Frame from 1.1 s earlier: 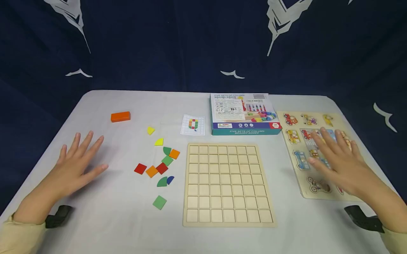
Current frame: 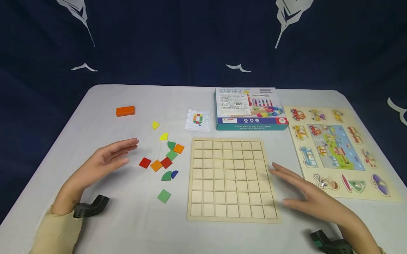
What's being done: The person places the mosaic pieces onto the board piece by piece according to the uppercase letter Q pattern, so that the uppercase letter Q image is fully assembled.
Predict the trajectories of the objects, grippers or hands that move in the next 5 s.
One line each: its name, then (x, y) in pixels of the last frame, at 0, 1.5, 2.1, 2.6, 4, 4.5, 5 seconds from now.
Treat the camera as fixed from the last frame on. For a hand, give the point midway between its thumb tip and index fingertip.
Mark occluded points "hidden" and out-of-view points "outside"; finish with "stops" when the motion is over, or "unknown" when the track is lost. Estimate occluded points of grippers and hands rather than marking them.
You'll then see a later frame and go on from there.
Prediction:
red square tile: (145, 163) (144, 162) (140, 161) (168, 143) (231, 186) stops
left hand: (137, 151) (148, 163) (143, 161) (169, 143) (234, 184) (233, 185) (218, 174)
right hand: (280, 188) (271, 195) stops

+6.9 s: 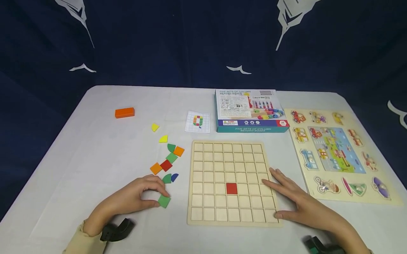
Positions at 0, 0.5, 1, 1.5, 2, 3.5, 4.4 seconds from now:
light green square tile: (164, 201) (163, 201) (187, 178) (228, 146) (239, 169) (242, 178) (242, 177)
left hand: (169, 203) (167, 203) (191, 179) (233, 144) (244, 168) (245, 176) (197, 147)

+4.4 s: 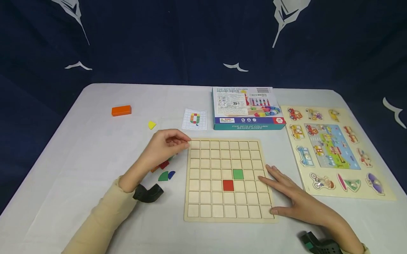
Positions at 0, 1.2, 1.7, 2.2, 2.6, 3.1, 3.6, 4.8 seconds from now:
green quarter-circle tile: (163, 176) (163, 176) (164, 175) (172, 174) (206, 167) (227, 174) (235, 174) (239, 186)
left hand: (193, 144) (170, 176) (170, 178) (177, 171) (213, 167) (234, 173) (237, 174) (243, 185)

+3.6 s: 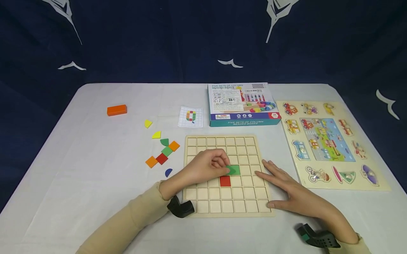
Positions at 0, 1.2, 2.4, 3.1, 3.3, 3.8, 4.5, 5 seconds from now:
green quarter-circle tile: (231, 170) (236, 181) stops
orange square tile: (151, 162) (151, 162) (151, 162) (151, 162) (151, 162) (149, 161) (156, 158) (202, 158)
left hand: (233, 169) (240, 181) (216, 156) (154, 155) (156, 160) (154, 163) (161, 158) (205, 157)

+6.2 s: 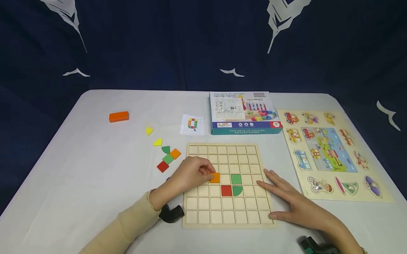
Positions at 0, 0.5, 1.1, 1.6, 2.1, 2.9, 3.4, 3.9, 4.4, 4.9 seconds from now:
light green square tile: (168, 159) (168, 159) (168, 159) (168, 159) (169, 158) (180, 153) (225, 155) (236, 165) (235, 169) (235, 168)
left hand: (218, 176) (217, 176) (166, 152) (170, 157) (175, 159) (185, 151) (229, 152) (241, 161) (238, 166) (233, 161)

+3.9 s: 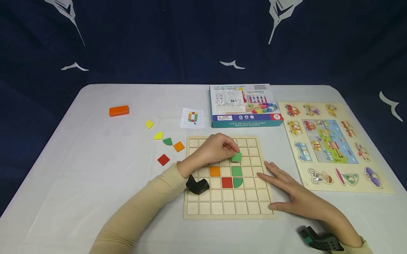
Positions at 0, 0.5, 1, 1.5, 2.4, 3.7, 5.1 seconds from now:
yellow quarter-circle tile: (159, 136) (159, 136) (159, 136) (159, 136) (159, 135) (173, 134) (215, 151)
left hand: (241, 153) (239, 159) (234, 154) (181, 136) (164, 135) (177, 133) (219, 149)

